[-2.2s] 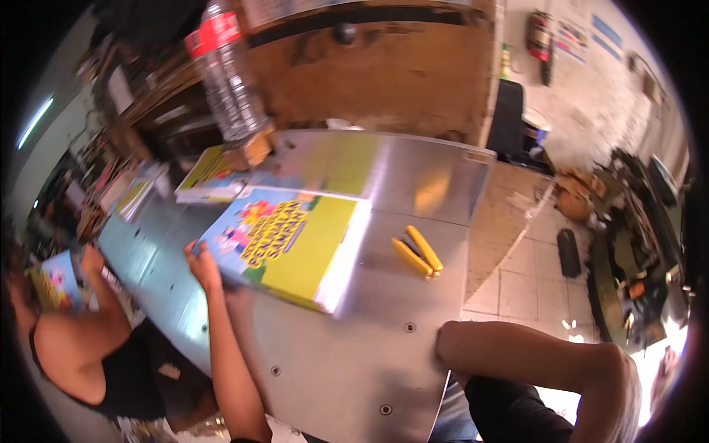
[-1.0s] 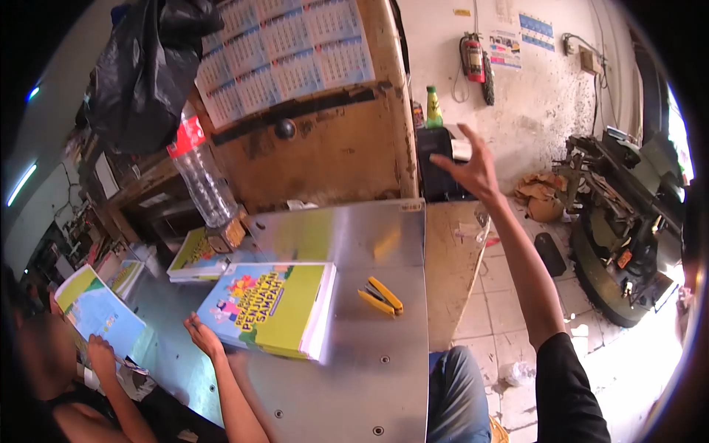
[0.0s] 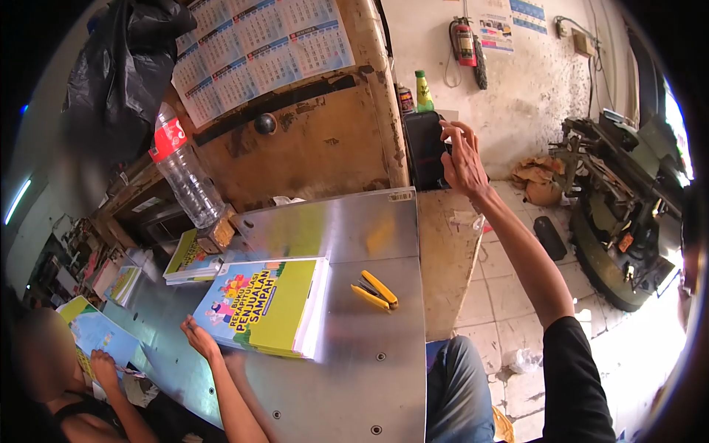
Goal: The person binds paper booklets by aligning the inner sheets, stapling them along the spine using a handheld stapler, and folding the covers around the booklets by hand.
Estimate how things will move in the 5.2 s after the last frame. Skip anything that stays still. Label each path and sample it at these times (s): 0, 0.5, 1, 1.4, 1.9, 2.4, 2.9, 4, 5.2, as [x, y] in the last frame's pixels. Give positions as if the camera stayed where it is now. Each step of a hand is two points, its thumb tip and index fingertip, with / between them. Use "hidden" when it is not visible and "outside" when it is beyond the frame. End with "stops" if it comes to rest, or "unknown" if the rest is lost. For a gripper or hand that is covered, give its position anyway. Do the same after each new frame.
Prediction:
left hand: [187, 318]/[190, 318] [190, 316]/[189, 317] [192, 317]/[190, 319] [201, 320]/[187, 318] [184, 321]/[184, 324] [184, 320]/[176, 330] [184, 320]/[178, 328] [187, 321]/[182, 322] [187, 320]/[182, 322]
right hand: [448, 157]/[443, 134] [451, 136]/[464, 117] [468, 128]/[481, 122] [473, 128]/[479, 123] [476, 137]/[477, 124] [488, 125]/[488, 134] [488, 128]/[480, 135] [452, 156]/[456, 118] [451, 156]/[445, 125]

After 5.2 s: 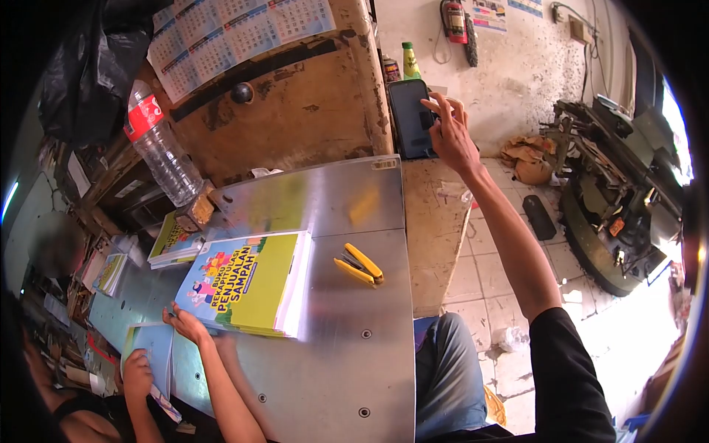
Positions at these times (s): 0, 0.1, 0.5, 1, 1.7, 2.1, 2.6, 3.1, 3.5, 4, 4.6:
left hand: [171, 304]/[166, 306] [171, 303]/[166, 306] [171, 304]/[167, 306] [176, 303]/[169, 304] [165, 308]/[163, 311] [155, 277]/[152, 271] [194, 257]/[193, 234] [197, 257]/[194, 244] [194, 263]/[190, 248] [171, 252]/[170, 255] [145, 246]/[144, 246]
right hand: [439, 124]/[432, 93] [438, 124]/[432, 93] [438, 124]/[430, 93] [443, 123]/[438, 91] [270, 415]/[272, 408] [257, 415]/[265, 405] [253, 416]/[270, 398] [251, 416]/[267, 399] [248, 416]/[267, 402] stops

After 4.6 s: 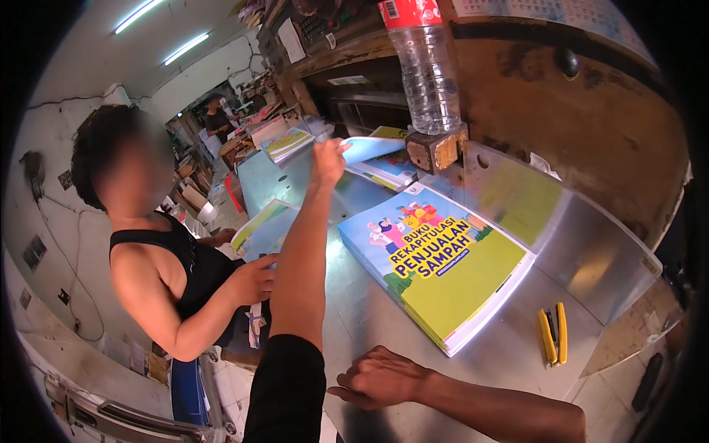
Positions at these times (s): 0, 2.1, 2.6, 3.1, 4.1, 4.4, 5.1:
blue and green booklet: [369, 146] hidden hidden hidden outside outside outside
blue and green booklet: hidden hidden hidden hidden [491, 382] [488, 373] [389, 391]

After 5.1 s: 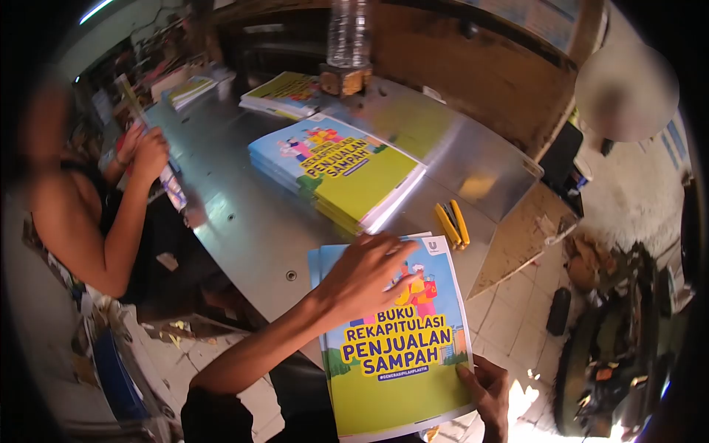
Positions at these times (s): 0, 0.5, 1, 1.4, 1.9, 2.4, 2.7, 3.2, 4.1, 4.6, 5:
blue and green booklet: [395, 338] [390, 333] [398, 335] [399, 333] [401, 334] [400, 337] [403, 338] [414, 336] [407, 336] [402, 337] [396, 332]
left hand: [410, 278]/[412, 247] [418, 228]/[416, 210] [426, 298]/[422, 218] [428, 294]/[429, 215] [427, 293]/[430, 214] [426, 295]/[429, 230] [423, 296]/[429, 234] [428, 289]/[430, 229] [441, 256]/[428, 231] [434, 256]/[422, 218] [427, 253]/[413, 218]
right hand: [462, 371]/[461, 357] [486, 329]/[487, 318] [512, 438]/[559, 390] unknown

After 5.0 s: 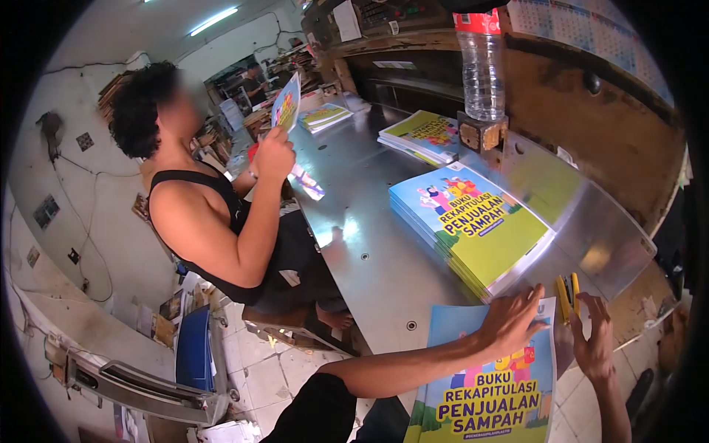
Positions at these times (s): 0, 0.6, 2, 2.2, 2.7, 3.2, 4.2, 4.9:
yellow handheld stapler: [568, 297] [568, 297] [568, 297] [568, 297] [568, 297] [575, 300] [493, 405] [545, 365]
blue and green booklet: [487, 396] [495, 392] [489, 403] [492, 402] [502, 406] [499, 412] [376, 380] [442, 399]
left hand: [539, 326]/[535, 289] [524, 325]/[534, 291] [545, 323]/[554, 281] [545, 324]/[555, 282] [557, 315]/[563, 277] [529, 270]/[528, 270] [293, 259]/[312, 263] [442, 383]/[455, 337]
right hand: [578, 316]/[582, 297] [531, 348]/[538, 310] [584, 291]/[591, 276] [580, 295]/[587, 282] [557, 299]/[572, 293] [565, 314]/[577, 296] [501, 416]/[490, 377] [549, 382]/[543, 354]

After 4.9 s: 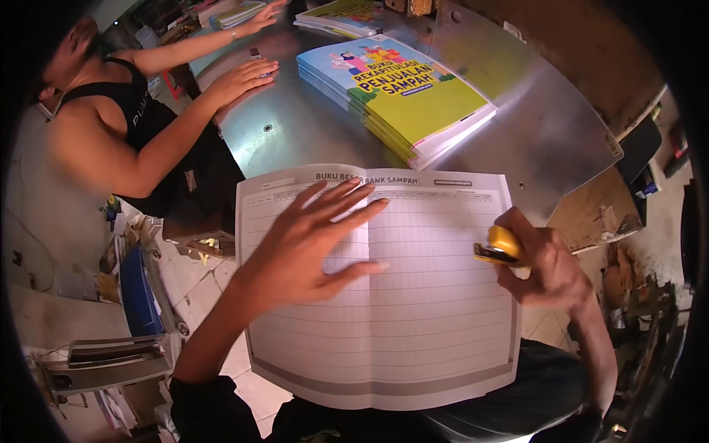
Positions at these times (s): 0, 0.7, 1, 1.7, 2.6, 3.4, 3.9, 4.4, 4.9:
yellow handheld stapler: [501, 247] [432, 247] [445, 227] [486, 238] [433, 239] [388, 245] [387, 246] [380, 247] [389, 251]
blue and green booklet: [371, 288] [374, 284] [374, 279] [390, 279] [364, 270] [342, 275] [352, 284] [350, 286] [353, 291]
left hand: [368, 266]/[377, 202] [401, 296]/[378, 190] [400, 294]/[376, 187] [406, 298]/[388, 191] [397, 284]/[364, 174] [390, 276]/[340, 179] [394, 279]/[350, 183] [391, 283]/[347, 182] [392, 284]/[341, 178]
right hand: [508, 271]/[497, 233] [428, 272]/[424, 248] [448, 251]/[444, 215] [475, 254]/[475, 229] [437, 266]/[427, 228] [406, 257]/[390, 235] [405, 255]/[396, 233] [405, 258]/[384, 228] [403, 262]/[389, 236]

